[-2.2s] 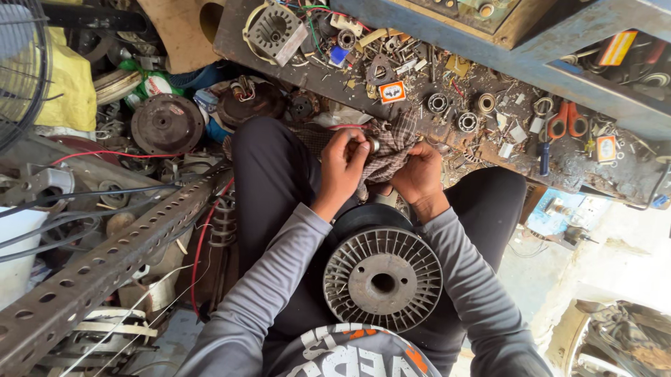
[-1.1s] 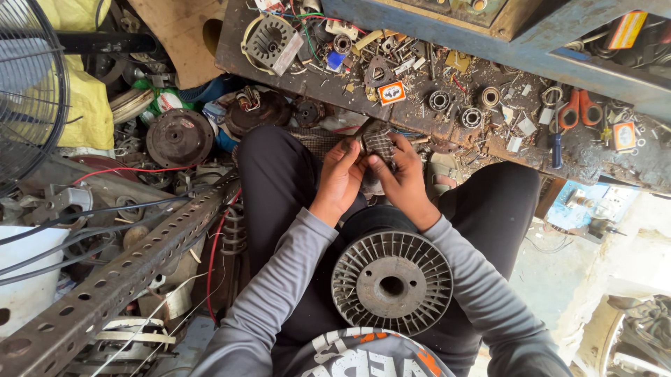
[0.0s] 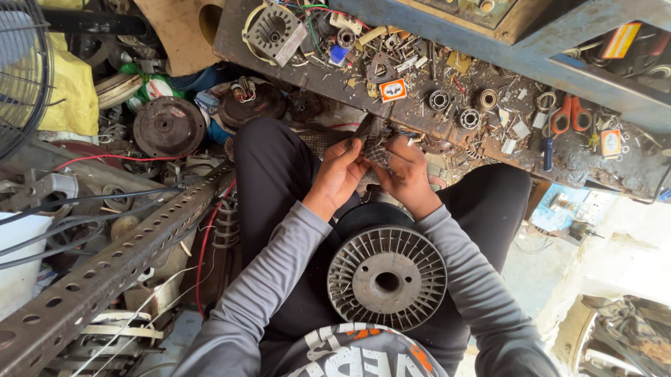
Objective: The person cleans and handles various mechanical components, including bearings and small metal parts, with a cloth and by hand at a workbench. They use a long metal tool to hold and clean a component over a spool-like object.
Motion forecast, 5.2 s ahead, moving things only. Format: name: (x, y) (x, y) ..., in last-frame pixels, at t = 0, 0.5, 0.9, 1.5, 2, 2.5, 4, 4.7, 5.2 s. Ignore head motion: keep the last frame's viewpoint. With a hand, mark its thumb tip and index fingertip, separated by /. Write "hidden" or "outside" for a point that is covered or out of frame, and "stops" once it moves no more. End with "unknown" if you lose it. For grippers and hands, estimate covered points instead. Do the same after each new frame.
checkered cloth rag: (374, 145) (391, 145) (381, 136) (376, 133) (367, 136) (383, 134) (378, 174) (385, 154) (384, 139)
left hand: (356, 143)/(361, 146) (376, 147)/(382, 147) (367, 145)/(372, 145) (367, 145)/(370, 144) (356, 142)/(360, 140) (355, 139)/(365, 139) (349, 139)/(364, 131) (354, 143)/(357, 134) (355, 142)/(355, 123)
right hand: (373, 163)/(371, 152) (393, 150)/(405, 140) (378, 142)/(377, 140) (375, 140)/(375, 137) (369, 152)/(368, 145) (382, 139)/(380, 138) (388, 148)/(374, 147) (408, 145)/(405, 151) (395, 140)/(394, 142)

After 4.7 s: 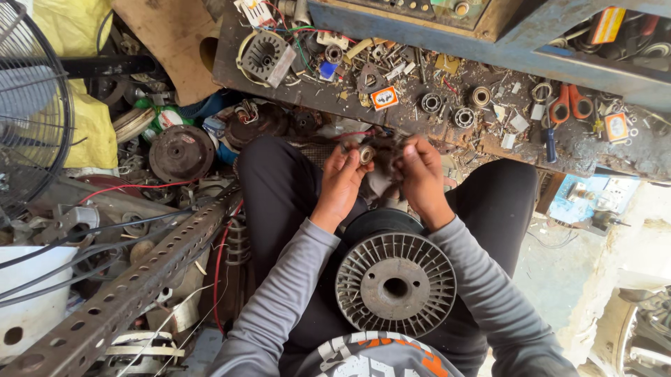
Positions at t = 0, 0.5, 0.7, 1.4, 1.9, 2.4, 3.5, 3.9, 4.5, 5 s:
checkered cloth rag: (386, 159) (382, 144) (413, 169) (402, 180) (391, 167) (435, 190) (389, 150) (371, 151) (386, 149) (360, 141)
brass-toned sealed bearing: (366, 155) (361, 146) (327, 139) (359, 138) (407, 112) (457, 86) stops
left hand: (354, 151)/(357, 142) (354, 150)/(353, 132) (325, 142)/(323, 124) (368, 147)/(359, 130) (467, 85)/(452, 83) (402, 149)/(422, 136) (396, 170)/(386, 168) (378, 149)/(370, 152) (392, 166)/(379, 165) (359, 140)/(355, 134)
right hand: (408, 148)/(405, 154) (393, 145)/(392, 146) (445, 136)/(413, 135) (407, 173)/(379, 179) (369, 172)/(355, 167) (464, 144)/(401, 135) (368, 176)/(369, 175) (372, 177)/(376, 160) (375, 178)/(375, 173) (370, 147)/(379, 129)

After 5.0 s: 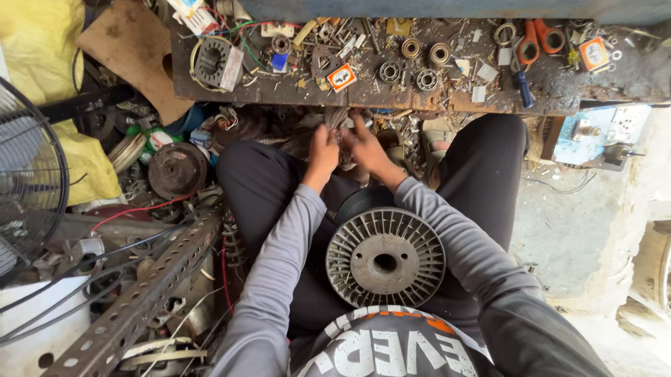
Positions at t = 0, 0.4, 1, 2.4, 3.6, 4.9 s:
checkered cloth rag: (335, 128) (339, 128) (348, 135) (354, 140) (366, 142) (226, 136)
left hand: (335, 127)/(331, 122) (349, 138)/(351, 129) (339, 133)/(334, 135) (333, 128)/(358, 124) (333, 122)/(343, 134) (233, 134)/(229, 133)
right hand: (343, 132)/(350, 112) (357, 113)/(344, 113) (343, 131)/(348, 126) (348, 124)/(353, 123) (325, 139)/(334, 136) (327, 101)/(283, 116)

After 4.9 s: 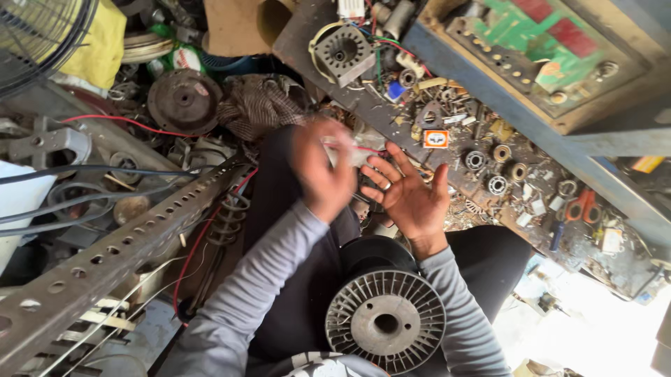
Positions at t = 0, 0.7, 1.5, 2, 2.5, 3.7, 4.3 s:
open steel ball bearing: (497, 184) (497, 184) (497, 184) (497, 184) (497, 184) hidden (484, 217)
left hand: (349, 140)/(346, 137) (427, 284)/(446, 266) (418, 297)/(428, 284) (430, 303)/(440, 296) (426, 291)/(438, 288) (432, 298)/(440, 296) (447, 293)/(454, 291)
right hand: (449, 165)/(387, 146) (456, 272)/(433, 260) unknown

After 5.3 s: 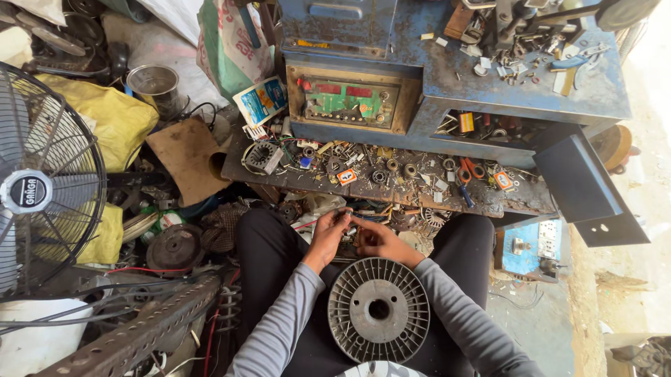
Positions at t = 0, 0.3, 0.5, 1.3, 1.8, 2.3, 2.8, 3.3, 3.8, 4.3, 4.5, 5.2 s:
open steel ball bearing: (347, 214) (345, 216) (342, 221) (345, 218) (342, 231) (337, 217) (336, 214) (341, 219) (346, 230) (346, 224) (342, 229) (326, 213)
left hand: (348, 216)/(351, 210) (348, 217)/(352, 216) (343, 217)/(347, 222) (347, 223)/(347, 213) (341, 221)/(343, 231) (341, 220)/(338, 212) (339, 215)/(339, 208) (341, 211)/(343, 213) (349, 216)/(352, 225) (349, 220)/(341, 213) (340, 215)/(340, 218) (325, 206)/(331, 213)
right hand: (360, 252)/(348, 216) (366, 258)/(347, 222) (360, 257)/(344, 219) (374, 232)/(351, 219) (362, 252)/(341, 231) (354, 248)/(341, 223) (351, 245)/(340, 218) (359, 248)/(345, 222) (360, 251)/(347, 232) (362, 228)/(351, 223) (353, 230)/(350, 216) (388, 109)/(381, 100)

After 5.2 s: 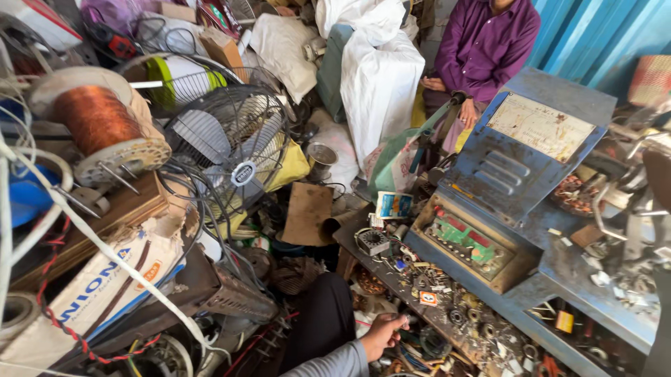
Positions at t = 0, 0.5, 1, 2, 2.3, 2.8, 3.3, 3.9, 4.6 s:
open steel ball bearing: (404, 322) (406, 331) (408, 341) (413, 334) (410, 333) (413, 327) (412, 328) (412, 329) (436, 369)
left hand: (406, 316)/(408, 325) (407, 323)/(410, 325) (407, 332)/(409, 336) (407, 328)/(410, 335) (404, 327)/(406, 334) (408, 319)/(409, 327) (407, 320)/(409, 327) (406, 320)/(408, 325) (422, 358)/(429, 366)
right hand: (523, 264)/(521, 256) (439, 375)/(439, 373) outside (495, 339)/(503, 334) (491, 332)/(497, 331) (508, 347)/(499, 342) (517, 347)/(507, 346) (495, 334)/(505, 328) outside

